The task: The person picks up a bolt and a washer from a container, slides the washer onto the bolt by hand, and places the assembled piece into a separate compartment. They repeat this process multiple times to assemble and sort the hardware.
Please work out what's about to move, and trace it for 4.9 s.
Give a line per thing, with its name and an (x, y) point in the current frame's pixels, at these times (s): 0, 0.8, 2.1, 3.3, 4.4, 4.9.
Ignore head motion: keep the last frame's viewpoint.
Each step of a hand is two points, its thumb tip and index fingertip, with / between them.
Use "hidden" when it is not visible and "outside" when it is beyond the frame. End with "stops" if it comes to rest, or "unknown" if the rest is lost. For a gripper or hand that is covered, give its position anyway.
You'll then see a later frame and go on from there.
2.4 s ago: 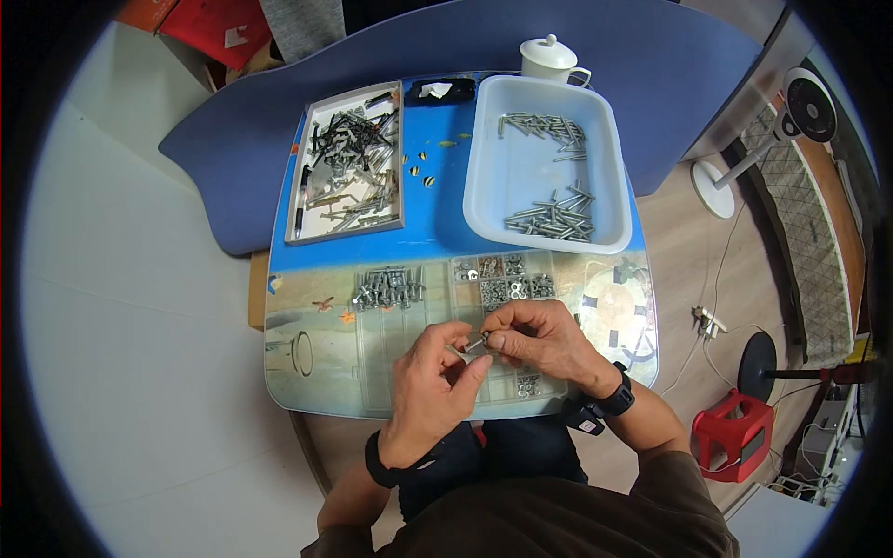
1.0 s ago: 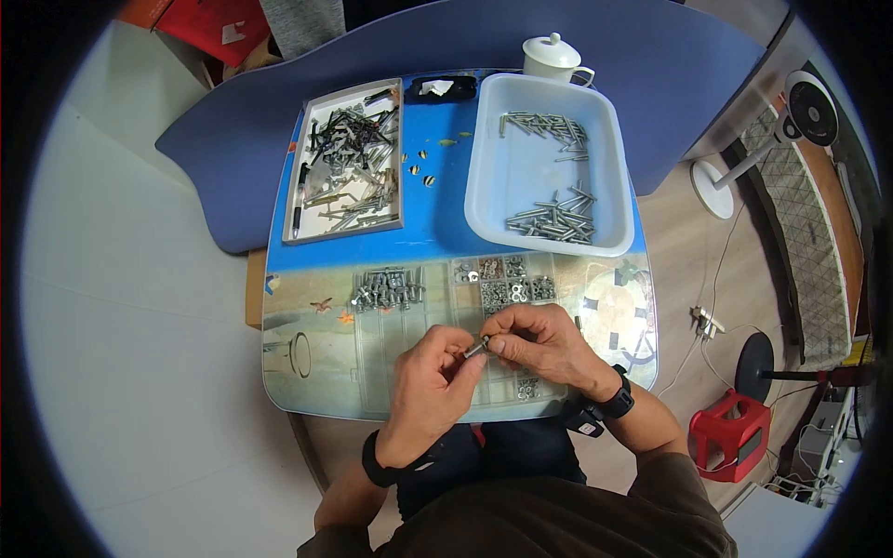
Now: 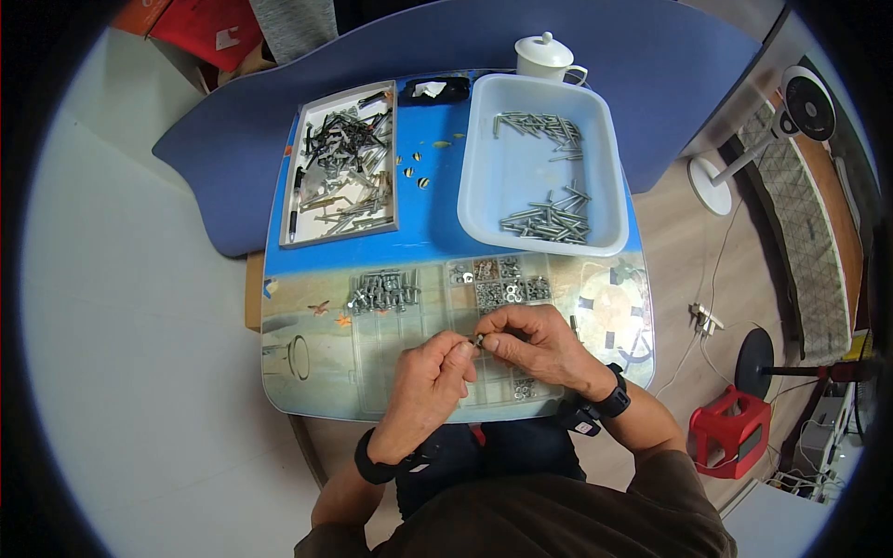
silver bolt with washer: (474, 340) (473, 344) (428, 345) (470, 364) hidden (407, 290)
left hand: (470, 350)/(472, 355) (459, 342)/(467, 362) (411, 346)/(421, 351) (447, 363)/(452, 377) (382, 399)/(376, 400) (373, 393)/(370, 392)

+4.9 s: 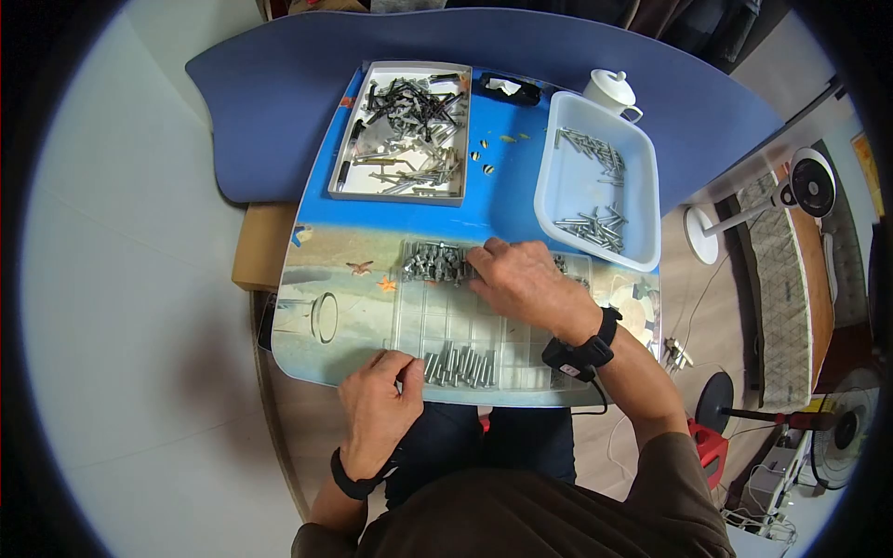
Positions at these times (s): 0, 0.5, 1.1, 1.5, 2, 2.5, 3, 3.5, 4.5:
silver bolt with washer: hidden (482, 280) (510, 336) (523, 340) (537, 332) stops
left hand: (418, 365)/(413, 364) (436, 351)/(436, 351) (498, 336)/(513, 326) (525, 353)/(524, 322) (538, 340)/(538, 296) (531, 333)/(528, 323) (527, 328)/(519, 320) (526, 333)/(514, 335) (536, 323)/(526, 328)
right hand: (477, 284)/(482, 264) (487, 293)/(487, 271) (514, 357)/(514, 326) (554, 334)/(545, 310) (551, 336)/(545, 330) (548, 326)/(541, 327) (539, 333)/(537, 330) stops

